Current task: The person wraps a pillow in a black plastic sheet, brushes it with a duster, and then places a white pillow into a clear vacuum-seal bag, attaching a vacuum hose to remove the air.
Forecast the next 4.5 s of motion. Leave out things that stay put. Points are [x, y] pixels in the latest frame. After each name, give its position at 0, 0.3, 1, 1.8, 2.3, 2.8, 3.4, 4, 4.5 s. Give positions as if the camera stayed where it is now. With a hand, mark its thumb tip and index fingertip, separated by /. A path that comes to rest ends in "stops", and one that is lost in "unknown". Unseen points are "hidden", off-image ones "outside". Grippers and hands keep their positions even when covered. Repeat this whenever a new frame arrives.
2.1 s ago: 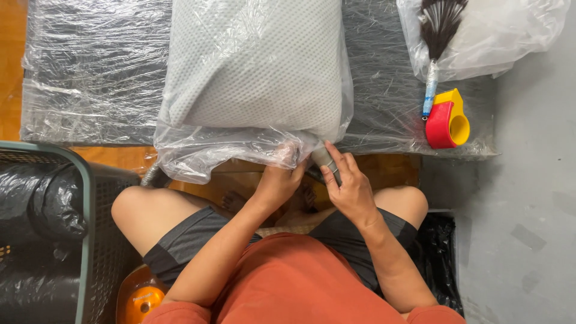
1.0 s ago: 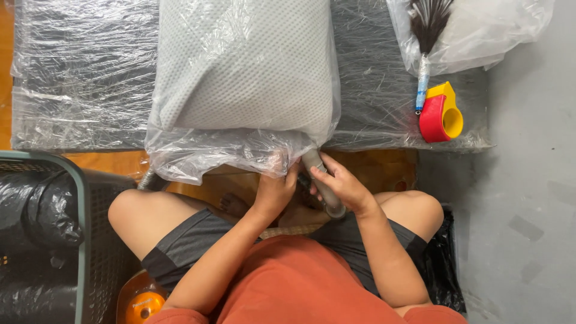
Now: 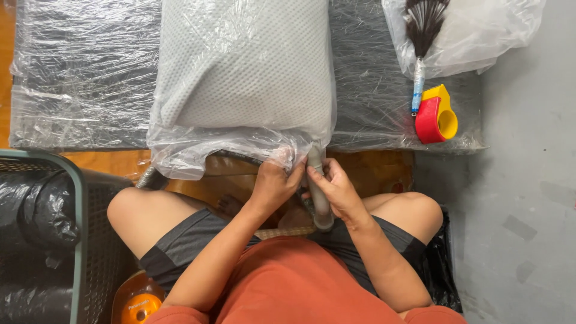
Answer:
grey vacuum hose nozzle: [319, 187] [317, 188] [318, 179] [316, 184] [312, 183] [313, 180] [311, 183] stops
left hand: [309, 160]/[296, 167] [308, 164]/[294, 169] [320, 180]/[305, 167] [313, 182]/[324, 172] [296, 168]/[322, 180] [305, 166]/[324, 177] [279, 162]/[267, 161] [308, 182]/[303, 167] [309, 179]/[300, 173]
right hand: [310, 167]/[313, 165] [307, 164]/[316, 162] [321, 147]/[320, 144] [304, 164]/[303, 158] [319, 170]/[315, 162] [299, 151]/[291, 151] [289, 160]/[288, 149] [290, 153]/[292, 150] [290, 163]/[291, 158]

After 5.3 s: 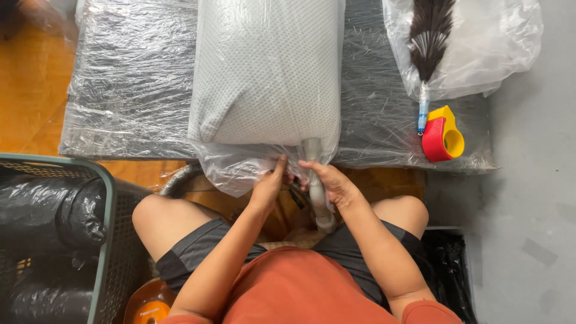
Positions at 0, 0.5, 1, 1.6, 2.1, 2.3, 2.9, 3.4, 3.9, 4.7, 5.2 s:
left hand: [286, 155]/[293, 173] [295, 144]/[273, 161] [309, 195]/[317, 192] [319, 194]/[322, 190] [281, 189]/[286, 172] [206, 157]/[224, 146] [214, 181]/[214, 171] [246, 175]/[246, 176] [240, 169]/[234, 164] [233, 157]/[230, 153] [244, 190]/[247, 195]
right hand: [300, 163]/[299, 167] [299, 159]/[300, 168] [297, 154]/[297, 165] [304, 160]/[304, 169] [299, 159]/[308, 173] [298, 162]/[307, 171] [312, 170]/[315, 175] [308, 173]/[311, 174] [308, 174]/[312, 176] [306, 172]/[311, 177] [303, 171]/[311, 174]

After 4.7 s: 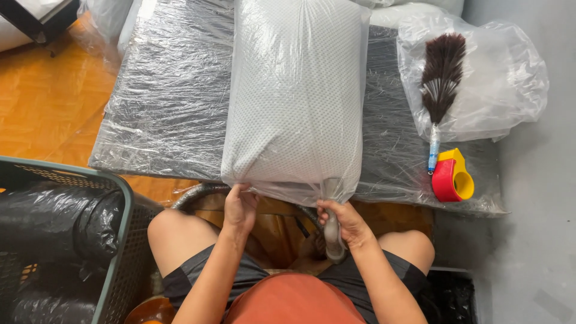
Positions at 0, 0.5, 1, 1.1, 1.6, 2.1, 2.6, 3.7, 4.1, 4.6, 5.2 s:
white pillow in clear plastic bag: [297, 99] [298, 98] [296, 99] [296, 99] [298, 100] [297, 99] [298, 91] [306, 139] [282, 152] [299, 135] [300, 98]
left hand: [248, 181]/[246, 177] [256, 213]/[258, 219] outside outside outside [347, 128]/[326, 83] [335, 103]/[311, 63] [171, 238]/[172, 234] outside outside [163, 241]/[148, 258]

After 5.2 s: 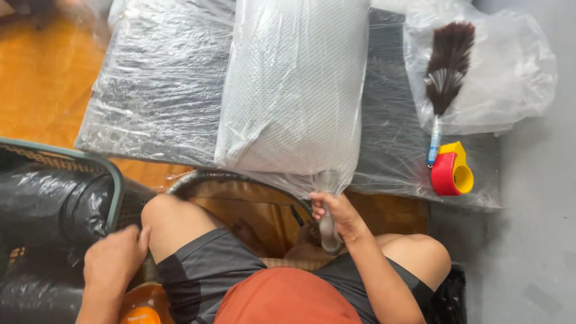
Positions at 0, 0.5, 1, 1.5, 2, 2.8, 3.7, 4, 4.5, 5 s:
left hand: [155, 234]/[139, 250] [337, 107]/[310, 67] [331, 106]/[307, 71] [329, 107]/[305, 74] [327, 108]/[303, 76] [323, 107]/[303, 75] [324, 110]/[303, 80] stops
right hand: [311, 196]/[320, 202] [314, 206]/[323, 215] [311, 203]/[320, 214] [312, 203]/[320, 213] [311, 203]/[318, 212] [312, 202]/[322, 210] [313, 200]/[320, 204] stops

